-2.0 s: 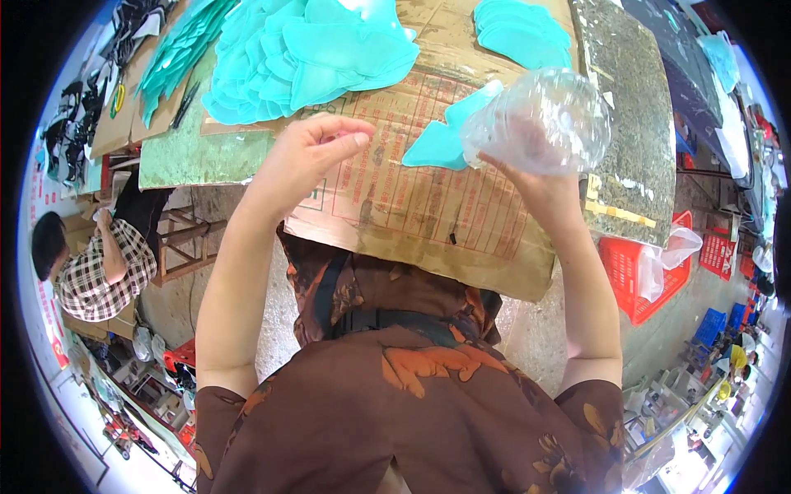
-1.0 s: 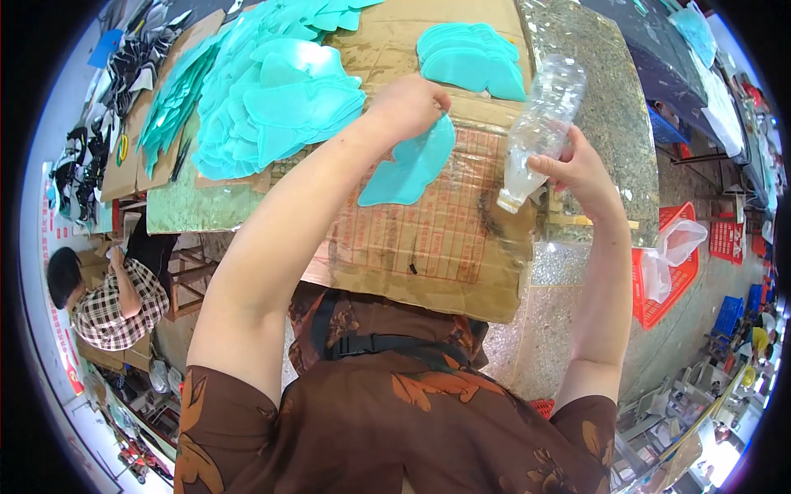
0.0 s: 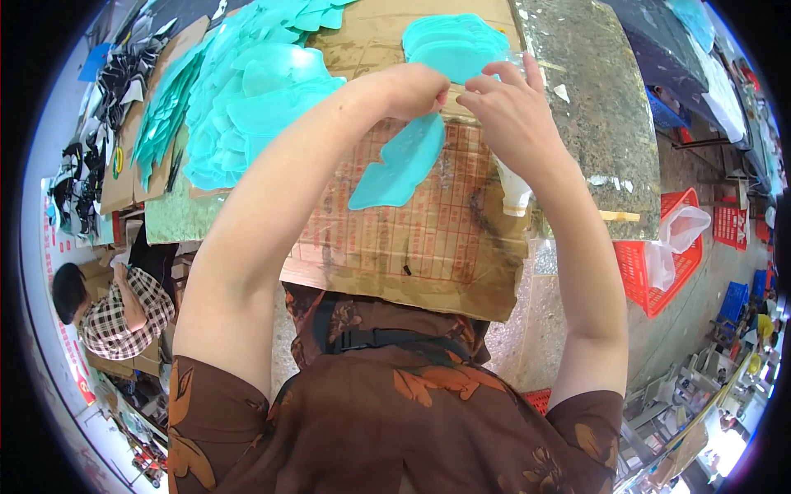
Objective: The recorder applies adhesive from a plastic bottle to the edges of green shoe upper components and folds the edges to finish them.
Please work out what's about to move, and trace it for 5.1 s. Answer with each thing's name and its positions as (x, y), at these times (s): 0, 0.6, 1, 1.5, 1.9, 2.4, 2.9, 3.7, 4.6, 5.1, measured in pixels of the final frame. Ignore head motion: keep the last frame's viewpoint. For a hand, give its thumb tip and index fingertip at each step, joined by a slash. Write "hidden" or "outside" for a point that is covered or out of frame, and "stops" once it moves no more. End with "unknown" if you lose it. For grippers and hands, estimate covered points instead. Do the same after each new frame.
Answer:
green notched shoe upper piece: (404, 163) (404, 162) (282, 122) (266, 273) (292, 266) (294, 258) (293, 251) (337, 240) (342, 215) (342, 213)
small pale glue spreader: hidden hidden hidden hidden (547, 190) (547, 190) (552, 189) (561, 189) (309, 235) (312, 242)
left hand: (433, 106)/(433, 104) (422, 99)/(416, 99) (194, 103)/(208, 102) (162, 243)/(167, 237) (192, 276)/(191, 273) (224, 280)/(221, 281) (226, 213)/(231, 211) (262, 218)/(266, 212) (264, 214)/(274, 209) (260, 211)/(268, 205)
right hand: (489, 104)/(478, 106) (480, 109)/(479, 115) (478, 107)/(474, 112) (383, 206)/(367, 187) (389, 283)/(334, 263) (410, 280)/(358, 262) (556, 198)/(562, 182) (577, 191)/(579, 184) (326, 232)/(334, 222) (333, 231)/(334, 227)

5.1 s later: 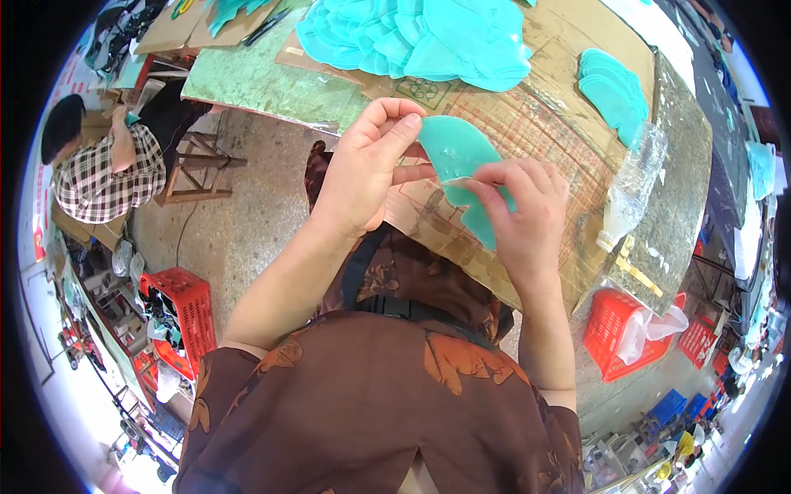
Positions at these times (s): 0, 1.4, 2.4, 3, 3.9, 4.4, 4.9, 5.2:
green notched shoe upper piece: (462, 167) (364, 129) (356, 144) (322, 138) (192, 124) (179, 128) (189, 127) (183, 131)
small pale glue spreader: (456, 182) (362, 143) (378, 138) (342, 181) (239, 204) (191, 184) (195, 164) hidden
left hand: (416, 116)/(421, 116) (306, 132)/(311, 123) (281, 129)/(288, 124) (248, 142)/(254, 136) (162, 163)/(163, 160) (156, 165)/(157, 164) (167, 165)/(168, 164) (168, 162)/(170, 158)
right hand: (481, 183)/(488, 180) (379, 157)/(378, 153) (404, 148)/(397, 137) (374, 178)/(355, 170) (248, 192)/(227, 152) (192, 175)/(178, 139) (195, 153)/(197, 160) (198, 122)/(201, 132)

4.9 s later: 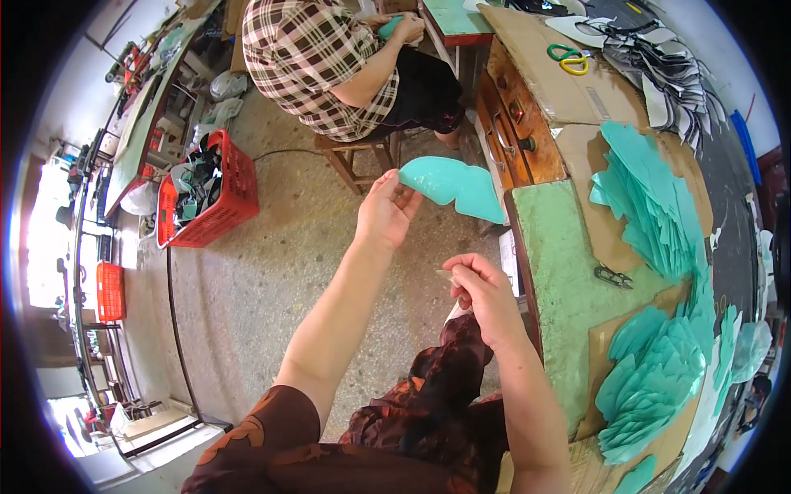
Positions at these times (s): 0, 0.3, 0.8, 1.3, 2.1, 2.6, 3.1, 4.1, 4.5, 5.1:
green notched shoe upper piece: (455, 184) (461, 201) (467, 211) (480, 219) (484, 226) (499, 226) (486, 253) (421, 207) (450, 248) (468, 285)
small pale glue spreader: (445, 274) hidden hidden hidden hidden hidden hidden (546, 325) (520, 315) (453, 311)
left hand: (393, 174)/(394, 172) (400, 177)/(405, 175) (404, 200)/(415, 192) (429, 247)/(449, 221) (423, 253)/(439, 230) (409, 277)/(409, 268) (385, 241)/(406, 247) (356, 239)/(362, 243) (377, 277)/(388, 278) (406, 322)/(409, 319)
right hand: (457, 268)/(448, 270) (496, 249)/(481, 251) (502, 265)/(487, 259) (503, 276)/(489, 270) (504, 282)/(491, 275) (518, 285)/(504, 274) (532, 312)/(512, 308) (533, 328)/(531, 311) (513, 322)/(518, 309) (463, 332)/(465, 324)

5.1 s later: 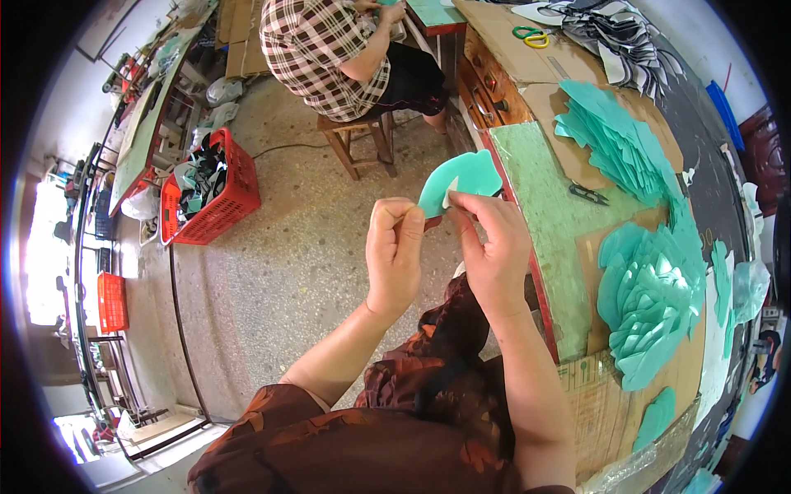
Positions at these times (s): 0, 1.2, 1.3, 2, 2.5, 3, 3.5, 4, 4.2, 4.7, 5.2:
green notched shoe upper piece: (460, 178) (477, 191) (468, 190) (466, 192) (465, 190) (453, 192) (455, 196) (451, 201) (447, 203) (445, 197) (439, 185)
small pale glue spreader: (450, 193) (458, 199) (456, 202) (451, 213) (449, 207) (476, 214) (458, 205) (468, 204) (457, 209) (464, 220) (465, 251)
left hand: (413, 213)/(416, 214) (416, 218)/(419, 217) (420, 220)/(422, 219) (408, 217)/(415, 218) (403, 215)/(409, 218) (394, 215)/(401, 214) (397, 219)/(402, 217) (398, 220)/(403, 220) (407, 223)/(411, 224) (386, 213)/(391, 214) (369, 204)/(379, 208)
right hand: (461, 212)/(461, 202) (467, 224)/(475, 217) (465, 223)/(471, 216) (460, 227)/(459, 218) (459, 227)/(465, 220) (485, 221)/(495, 219) (477, 226)/(477, 221) (481, 220)/(485, 213) (467, 224)/(467, 217) (477, 233)/(481, 228) (473, 266)/(480, 260)

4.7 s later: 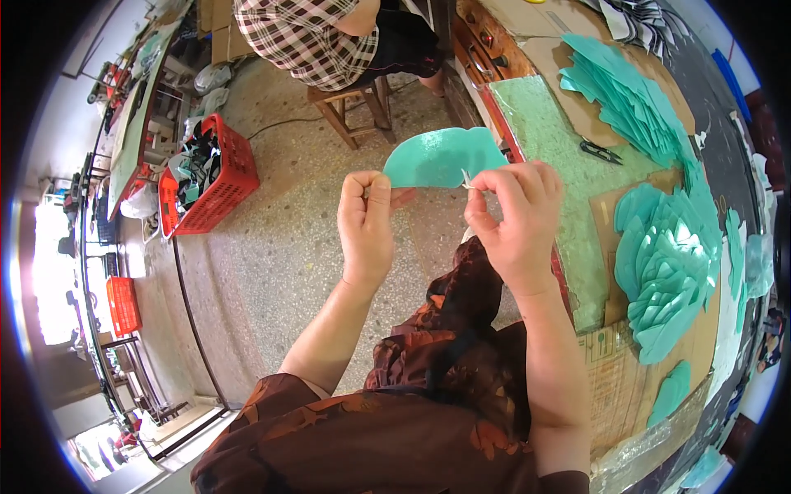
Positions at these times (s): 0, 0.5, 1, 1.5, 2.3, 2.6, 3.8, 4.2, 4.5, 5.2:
green notched shoe upper piece: (445, 157) (437, 144) (455, 228) (476, 254) (460, 200) (467, 173) hidden (428, 102) (427, 97) (428, 94)
small pale glue spreader: (467, 180) (470, 215) (562, 239) (575, 239) (575, 242) (565, 231) (554, 230) (543, 267) (537, 327) (524, 337)
left hand: (381, 179)/(386, 179) (361, 170)/(372, 173) (389, 211)/(382, 212) (399, 263)/(399, 275) (384, 215)/(379, 206) (388, 195)/(394, 199) unknown
right hand: (482, 194)/(487, 188) (480, 232)/(488, 225) (568, 230)/(553, 213) (588, 230)/(572, 223) (587, 237)/(575, 226) (576, 227)/(564, 215) (563, 237)/(562, 235) (554, 275)/(556, 272) (545, 334)/(547, 328) (532, 343)/(534, 339)

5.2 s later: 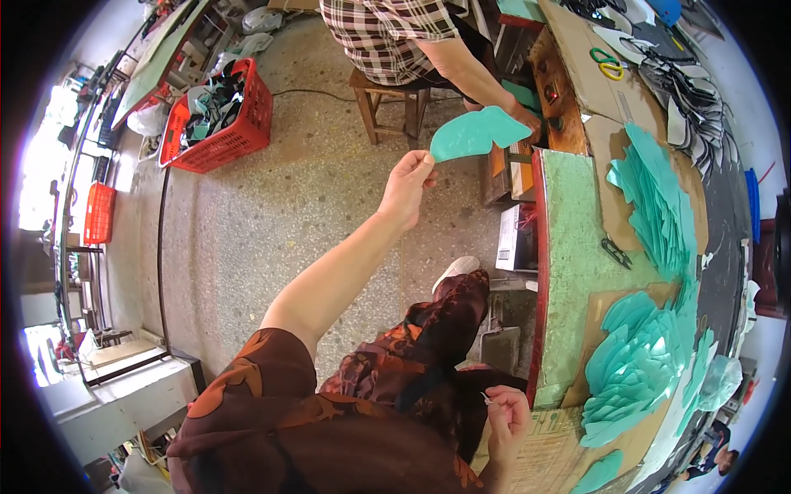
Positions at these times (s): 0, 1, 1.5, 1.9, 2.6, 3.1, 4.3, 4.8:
green notched shoe upper piece: (478, 132) (470, 151) (491, 148) (496, 135) (509, 125) (485, 131) (599, 218) (619, 268)
small pale glue spreader: (487, 398) (494, 400) (504, 399) (506, 394) (508, 395) (504, 407) (484, 468) (506, 472)
left hand: (430, 156)/(434, 160) (438, 170)/(442, 176) (468, 165)/(467, 170) (477, 149)/(475, 152) (486, 134)/(484, 138) (442, 157)/(447, 159) (553, 200)/(544, 199) (558, 326)/(562, 321)
right hand: (493, 405)/(496, 403) (504, 403)/(503, 401) (513, 399)/(511, 397) (514, 395)/(513, 394) (518, 396)/(517, 395) (516, 407)/(513, 406) (488, 474)/(493, 472) (512, 472)/(516, 469)

